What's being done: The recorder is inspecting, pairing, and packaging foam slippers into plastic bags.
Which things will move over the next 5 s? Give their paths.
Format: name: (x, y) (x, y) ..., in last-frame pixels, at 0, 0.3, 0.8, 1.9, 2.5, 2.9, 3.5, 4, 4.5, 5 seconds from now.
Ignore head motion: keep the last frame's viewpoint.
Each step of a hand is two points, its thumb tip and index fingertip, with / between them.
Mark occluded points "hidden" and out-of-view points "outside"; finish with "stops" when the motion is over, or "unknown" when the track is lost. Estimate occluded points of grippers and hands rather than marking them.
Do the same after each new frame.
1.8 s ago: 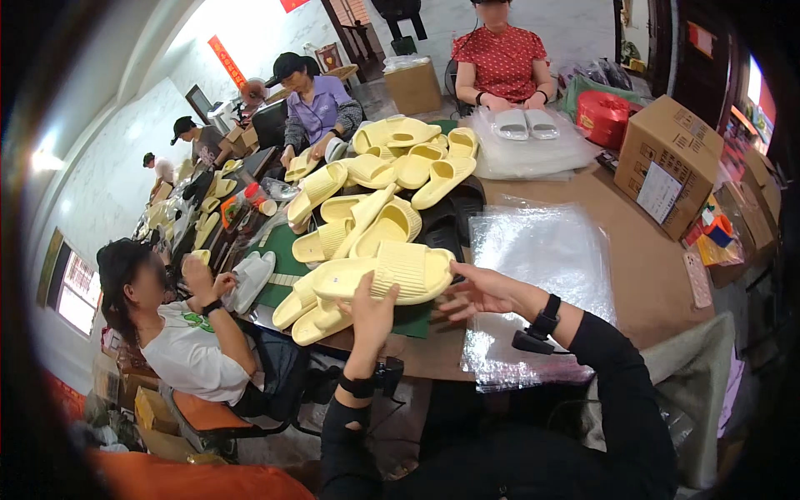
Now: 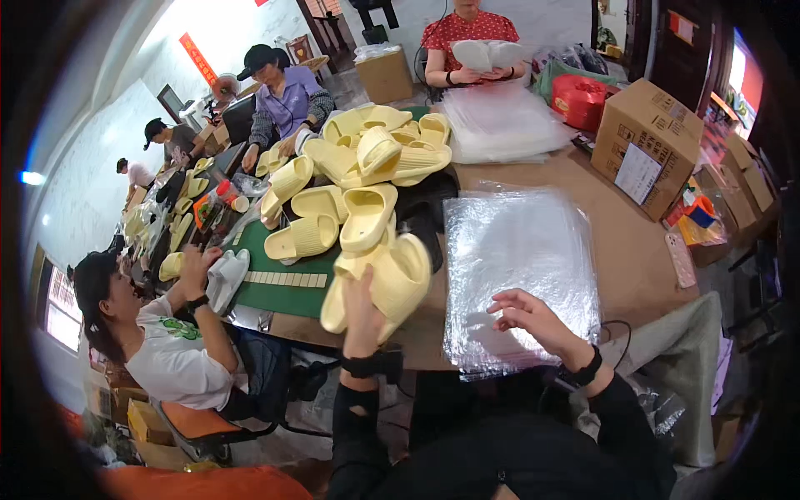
pair of yellow foam slippers: (378, 285) (505, 273) (530, 291) (552, 282) (558, 376) (559, 355) (562, 321) (577, 266) (564, 277) (547, 275)
clear plastic bag: (520, 278) (520, 278) (520, 278) (520, 278) (539, 261) (554, 252) (500, 270) (529, 264) (517, 269) (513, 274)
left hand: (371, 270)/(366, 258) (507, 276)/(499, 260) (522, 371)/(521, 359) (503, 362)/(511, 340) (501, 340)/(505, 300) (508, 329)/(522, 299) (533, 357)/(562, 326) (545, 366)/(572, 338) (525, 341)/(528, 297) (504, 326)/(502, 295)
right hand: (503, 309)/(492, 298) (527, 320)/(544, 281) (569, 285)/(582, 261) (552, 315)/(553, 280) (571, 380)/(553, 365) (564, 368)/(561, 358) (565, 347)/(569, 331) (566, 303)/(578, 283) (551, 303)/(562, 283) (536, 308)/(544, 283)

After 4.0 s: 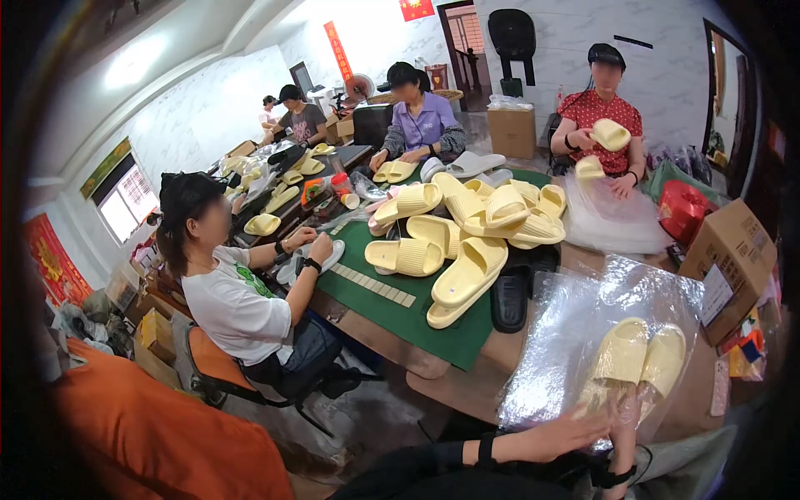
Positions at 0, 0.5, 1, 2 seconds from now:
pair of yellow foam slippers: (635, 367) (621, 374) (608, 368) (605, 363)
clear plastic bag: (606, 347) (597, 349) (588, 353) (590, 353)
left hand: (573, 447)/(607, 428) (566, 419)/(587, 380) (552, 401)/(563, 373) (554, 398)/(552, 385)
right hand: (612, 399)/(629, 384) (601, 393)/(617, 380) (586, 394)/(602, 375) (570, 438)/(606, 399)

